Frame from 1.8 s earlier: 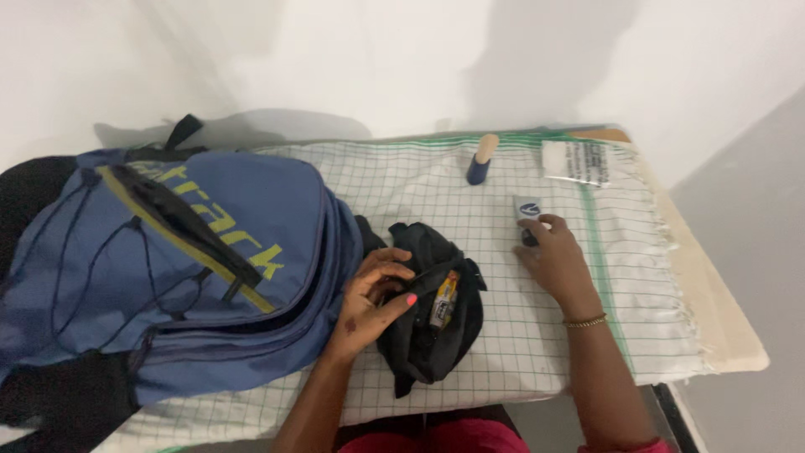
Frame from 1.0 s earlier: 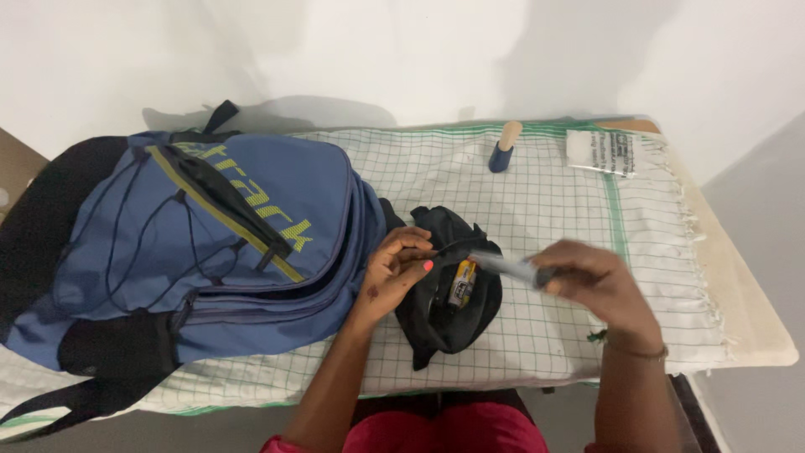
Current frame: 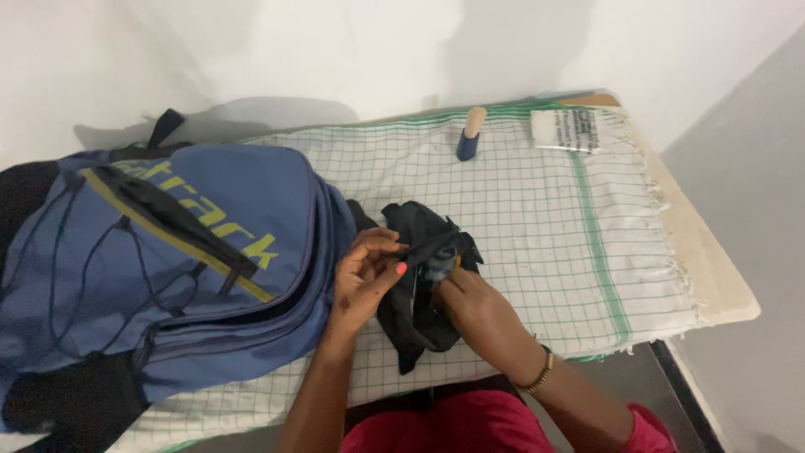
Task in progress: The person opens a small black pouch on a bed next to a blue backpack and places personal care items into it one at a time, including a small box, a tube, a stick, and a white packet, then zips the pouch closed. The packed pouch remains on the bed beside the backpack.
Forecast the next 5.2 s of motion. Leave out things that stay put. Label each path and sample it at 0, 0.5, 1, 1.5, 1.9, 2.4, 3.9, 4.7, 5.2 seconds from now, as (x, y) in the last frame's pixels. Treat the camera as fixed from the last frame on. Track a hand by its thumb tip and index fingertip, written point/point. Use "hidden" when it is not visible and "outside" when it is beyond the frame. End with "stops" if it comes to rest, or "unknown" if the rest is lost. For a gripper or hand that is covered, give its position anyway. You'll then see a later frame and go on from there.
small black zip pouch: (421, 284) (435, 286) (431, 289) (431, 288) (430, 286) (421, 274) stops
white plastic packet with black print: (565, 130) (565, 130) (560, 130) (551, 122) (528, 150) (473, 330) (478, 373) (440, 294) (428, 292)
left hand: (403, 268)/(396, 250) (399, 271)/(393, 254) (393, 285)/(387, 263) (388, 289)/(383, 267) (399, 277)/(395, 256) (454, 362)/(411, 294) (468, 382)/(457, 344) (420, 323)/(396, 288) (429, 318)/(387, 273)
right hand: (441, 306)/(441, 295) (501, 240)/(500, 233) (566, 141)/(563, 123) (573, 135)/(568, 119) (544, 157)/(538, 139) (494, 319)/(480, 283) (493, 372)/(483, 339) (452, 269)/(445, 242) (429, 277)/(432, 261)

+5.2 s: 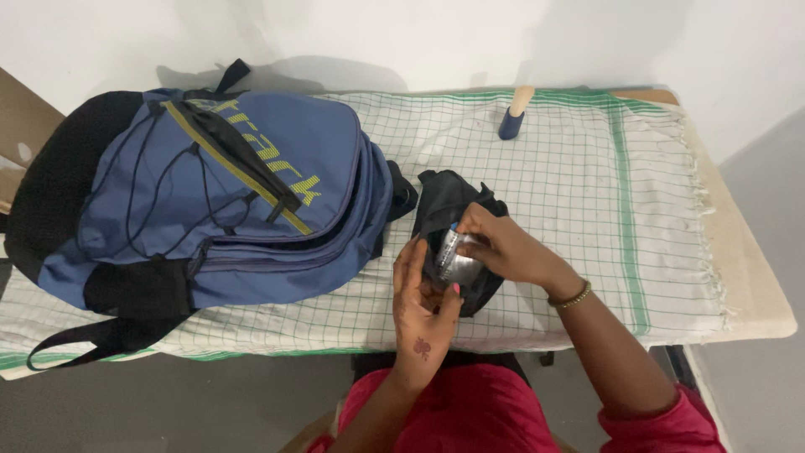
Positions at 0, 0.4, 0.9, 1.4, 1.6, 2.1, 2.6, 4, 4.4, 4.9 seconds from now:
small black zip pouch: (455, 239) (460, 236) (459, 240) (463, 246) (468, 248) (461, 274) (463, 272) (458, 259) stops
blue stick with beige cap: (514, 113) (514, 113) (514, 113) (514, 113) (514, 113) (511, 127) (508, 110) (476, 223) (472, 219) hidden
left hand: (454, 288)/(421, 239) (458, 288)/(428, 239) (460, 296)/(436, 246) (453, 300)/(445, 260) (451, 267)/(452, 238) (459, 267)/(470, 232) (466, 265)/(485, 200) (458, 227)/(486, 175) (464, 229)/(488, 172) (458, 214)/(472, 166)
right hand: (460, 251)/(465, 236) (455, 257)/(466, 245) (451, 248)/(452, 231) (520, 160)/(528, 154) (503, 129)/(536, 105) (492, 136)/(514, 115) (503, 131)/(528, 115) (491, 270)/(481, 242) (487, 270)/(473, 254) (473, 234)/(464, 223)

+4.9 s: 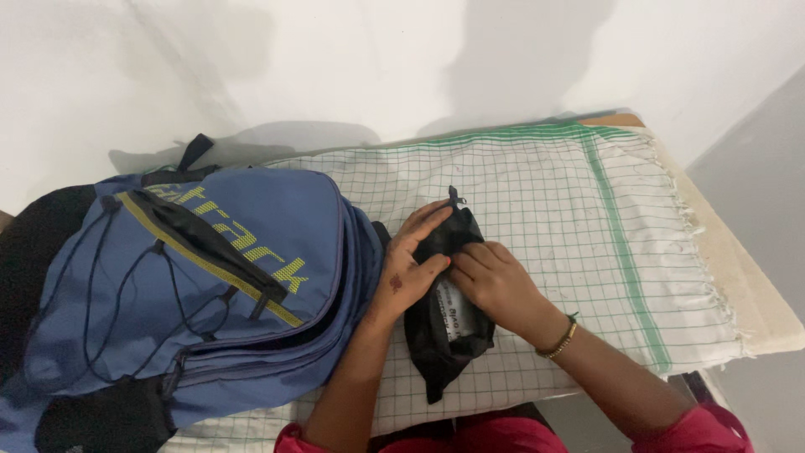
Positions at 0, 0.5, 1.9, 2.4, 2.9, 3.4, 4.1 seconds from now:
small black zip pouch: (448, 303) (448, 301) (439, 310) (426, 302) (426, 298) (431, 310) (422, 305)
left hand: (444, 260)/(450, 210) (437, 261)/(441, 211) (418, 226)/(419, 217) (387, 211)/(384, 205) (386, 212)/(371, 196) (445, 251)/(446, 246) (420, 237)/(418, 218)
right hand: (461, 277)/(451, 268) (455, 215)/(458, 194) (459, 246)/(450, 244) (460, 257)/(452, 258) (467, 252)/(459, 258) (465, 248)/(461, 250) (450, 290)/(446, 287)

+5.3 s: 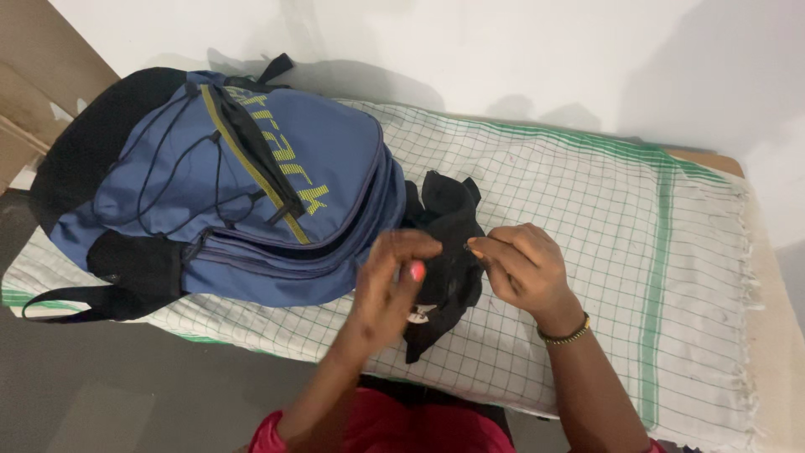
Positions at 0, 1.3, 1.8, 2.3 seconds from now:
small black zip pouch: (447, 262) (454, 274) (465, 266) (473, 230)
left hand: (421, 266)/(429, 250) (470, 237)/(474, 233) (470, 230)/(477, 215) (451, 267)/(431, 222)
right hand: (481, 246)/(475, 244) (461, 325)/(456, 317) (481, 324)/(513, 289) (472, 289)/(523, 245)

